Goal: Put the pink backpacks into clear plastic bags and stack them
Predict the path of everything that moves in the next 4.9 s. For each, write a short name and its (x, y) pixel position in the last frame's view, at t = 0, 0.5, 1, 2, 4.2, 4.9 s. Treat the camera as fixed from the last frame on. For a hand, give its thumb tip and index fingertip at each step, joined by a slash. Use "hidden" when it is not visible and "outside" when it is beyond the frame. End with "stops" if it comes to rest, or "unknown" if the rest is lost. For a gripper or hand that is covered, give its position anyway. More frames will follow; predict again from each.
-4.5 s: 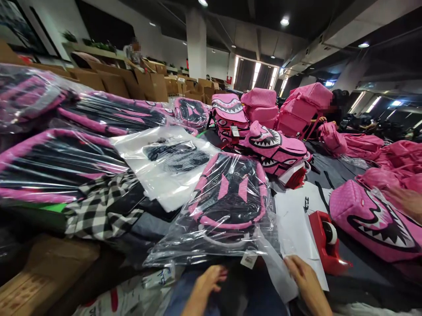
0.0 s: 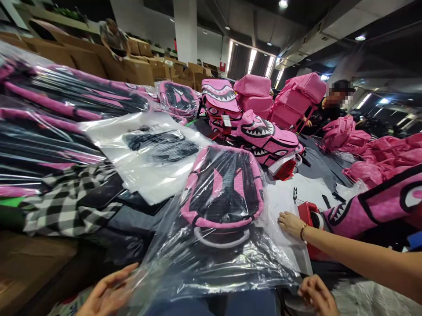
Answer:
right hand: (308, 282)/(313, 291) (289, 253)/(288, 260) (286, 248)/(290, 255) (294, 229)/(288, 234) unknown

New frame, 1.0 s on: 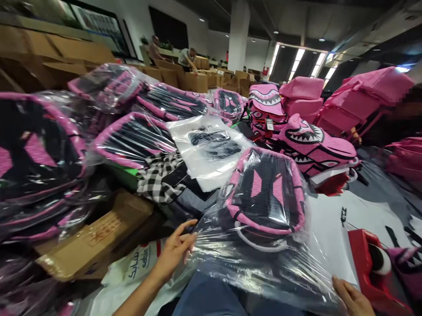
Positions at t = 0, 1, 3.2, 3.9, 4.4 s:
pink backpack in clear plastic bag: (265, 198) (266, 194) (261, 191) (264, 189) (265, 189)
left hand: (200, 232)/(198, 222) (204, 213)/(204, 222) (259, 221)/(249, 229) (259, 222)/(253, 230) (258, 229)/(255, 228)
right hand: (330, 279)/(333, 288) (346, 260)/(334, 262) unknown

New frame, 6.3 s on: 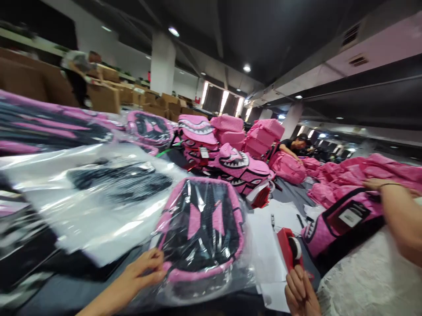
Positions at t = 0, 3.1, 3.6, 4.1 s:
pink backpack in clear plastic bag: (201, 228) (112, 111) stops
pink shark backpack with black back: (243, 164) (239, 156) (223, 191) (205, 243)
right hand: (301, 268)/(299, 285) (242, 165)/(242, 164) (255, 168)/(254, 179) (252, 232)/(251, 235)

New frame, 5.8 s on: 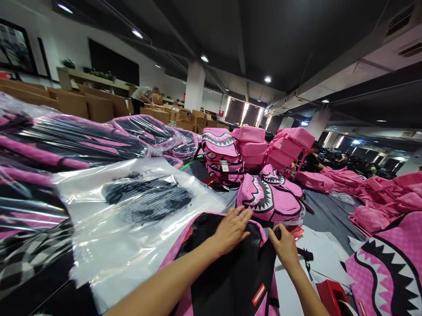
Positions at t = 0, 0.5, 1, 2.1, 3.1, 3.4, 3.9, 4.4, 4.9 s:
pink shark backpack with black back: (224, 268) (221, 270) (216, 273) (220, 303) (222, 269) (225, 267) (225, 265) (223, 267) (227, 267)
left hand: (247, 231)/(254, 215) (243, 278)/(242, 282) (190, 298)/(199, 273) (231, 241)/(229, 232) (243, 249)/(230, 227) (233, 247)/(231, 234) (234, 249)/(232, 234) (231, 247)/(230, 233) (212, 237)/(213, 224)
right hand: (265, 227)/(270, 235) (276, 225)/(279, 236) (237, 221)/(241, 218) (240, 233)/(239, 232) (230, 222)/(227, 215) (212, 221)/(210, 220) (219, 223)/(214, 217) (214, 224)/(211, 218) (225, 224)/(221, 225)

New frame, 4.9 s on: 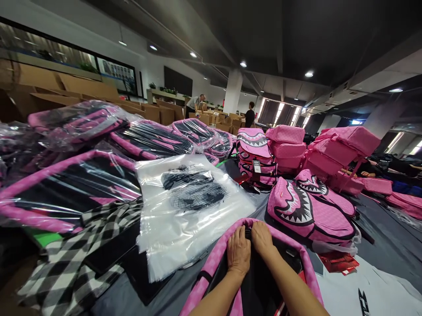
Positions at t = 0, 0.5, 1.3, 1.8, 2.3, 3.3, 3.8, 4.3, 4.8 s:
pink shark backpack with black back: (256, 279) (256, 278) (258, 293) outside (262, 287) outside (239, 286) outside outside
clear plastic bag with black print: (188, 202) (188, 202) (188, 202) (188, 202) (188, 202) (188, 202) (188, 202) (187, 202) (173, 210)
left hand: (242, 240)/(244, 227) (246, 242)/(249, 228) (264, 270)/(256, 245) (269, 312)/(269, 301) outside outside (259, 302)/(255, 272) unknown
right hand: (256, 230)/(251, 229) (256, 242)/(251, 238) (264, 230)/(258, 223) (259, 302)/(260, 273) (261, 289)/(261, 267) (254, 305)/(250, 292) (217, 234)/(215, 228) (214, 204)/(213, 209) (185, 264)/(173, 259)

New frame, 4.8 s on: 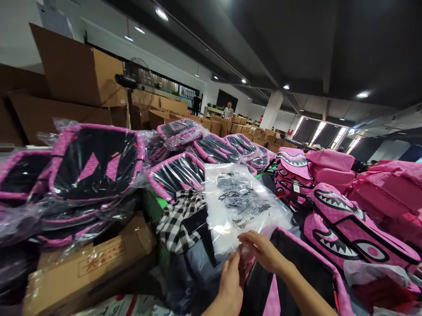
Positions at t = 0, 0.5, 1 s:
clear plastic bag with black print: (243, 204) (239, 213) (252, 233)
left hand: (241, 245)/(242, 246) (223, 274)/(215, 277) (240, 294)/(224, 291)
right hand: (247, 244)/(238, 238) (270, 235)/(264, 234) outside/(271, 294)

